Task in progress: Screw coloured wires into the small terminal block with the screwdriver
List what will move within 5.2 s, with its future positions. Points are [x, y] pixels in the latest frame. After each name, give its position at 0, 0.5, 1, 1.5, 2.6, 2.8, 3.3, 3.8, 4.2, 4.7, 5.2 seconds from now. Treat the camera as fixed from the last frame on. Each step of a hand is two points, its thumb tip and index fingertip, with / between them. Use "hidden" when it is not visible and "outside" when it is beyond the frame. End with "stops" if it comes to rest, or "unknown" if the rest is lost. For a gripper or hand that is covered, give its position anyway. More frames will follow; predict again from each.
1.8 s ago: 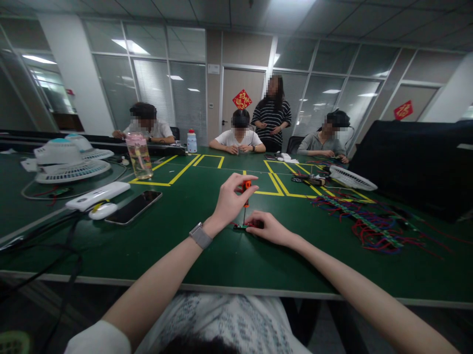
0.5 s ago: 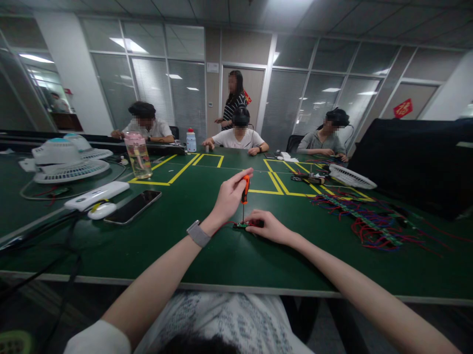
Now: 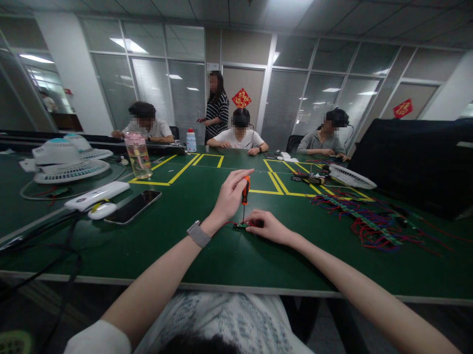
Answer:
left hand: [247, 179]/[256, 173] [246, 179]/[254, 174] [249, 181]/[253, 177] [250, 181]/[252, 176] [241, 176]/[246, 169] [250, 180]/[252, 173] [249, 179]/[253, 171] [248, 179]/[255, 172] [249, 181]/[256, 176] [250, 181]/[258, 173] [253, 184]/[260, 175]

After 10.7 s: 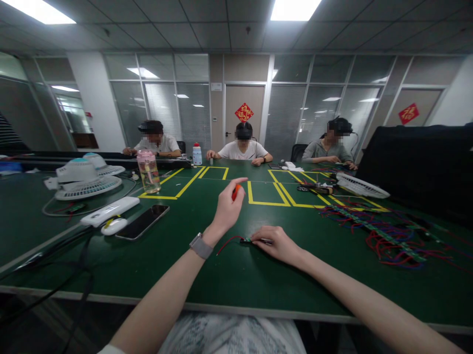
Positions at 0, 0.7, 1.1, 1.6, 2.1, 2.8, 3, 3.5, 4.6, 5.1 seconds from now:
orange and black screwdriver: [234, 196] [248, 231] [250, 231] [244, 218] [233, 198] [247, 213] [249, 214] [249, 214] [250, 217] [251, 219]
small green terminal board with red wire: [248, 240] [252, 238] [253, 237] [253, 238] [250, 236] [341, 247] [345, 242] [339, 246] [342, 256] [454, 295]
left hand: [244, 188]/[248, 181] [247, 246]/[251, 236] [248, 246]/[254, 234] [258, 235]/[255, 218] [247, 198]/[248, 197] [259, 213]/[258, 216] [260, 215]/[259, 218] [261, 216]/[260, 219] [262, 218]/[261, 220] [263, 221]/[262, 224]
right hand: [256, 242]/[250, 244] [255, 242]/[252, 246] [258, 237]/[255, 240] [255, 234]/[255, 237] [254, 236]/[253, 237] [345, 247]/[344, 248] [351, 244]/[348, 244] [344, 249]/[345, 250] [351, 259]/[348, 266] [471, 307]/[457, 298]

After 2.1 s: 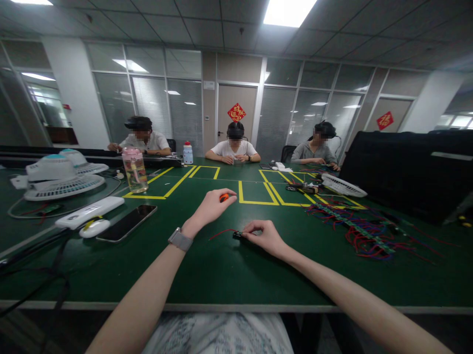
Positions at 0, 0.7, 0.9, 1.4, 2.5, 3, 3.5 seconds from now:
orange and black screwdriver: [222, 198] [236, 212] [238, 213] [238, 214] [240, 216] [240, 218] [242, 219]
small green terminal board with red wire: [239, 235] [324, 242] [327, 238] [321, 242] [324, 251] [416, 281] [410, 266]
left hand: [237, 197]/[237, 196] [248, 212]/[248, 215] [249, 213]/[248, 216] [250, 215]/[249, 217] [250, 217]/[250, 219] [252, 220]/[251, 222] [253, 220]/[252, 223]
right hand: [243, 234]/[242, 236] [327, 243]/[326, 243] [332, 240]/[330, 240] [326, 244]/[327, 246] [332, 254]/[329, 260] [429, 291]/[419, 284] [426, 280]/[412, 267]

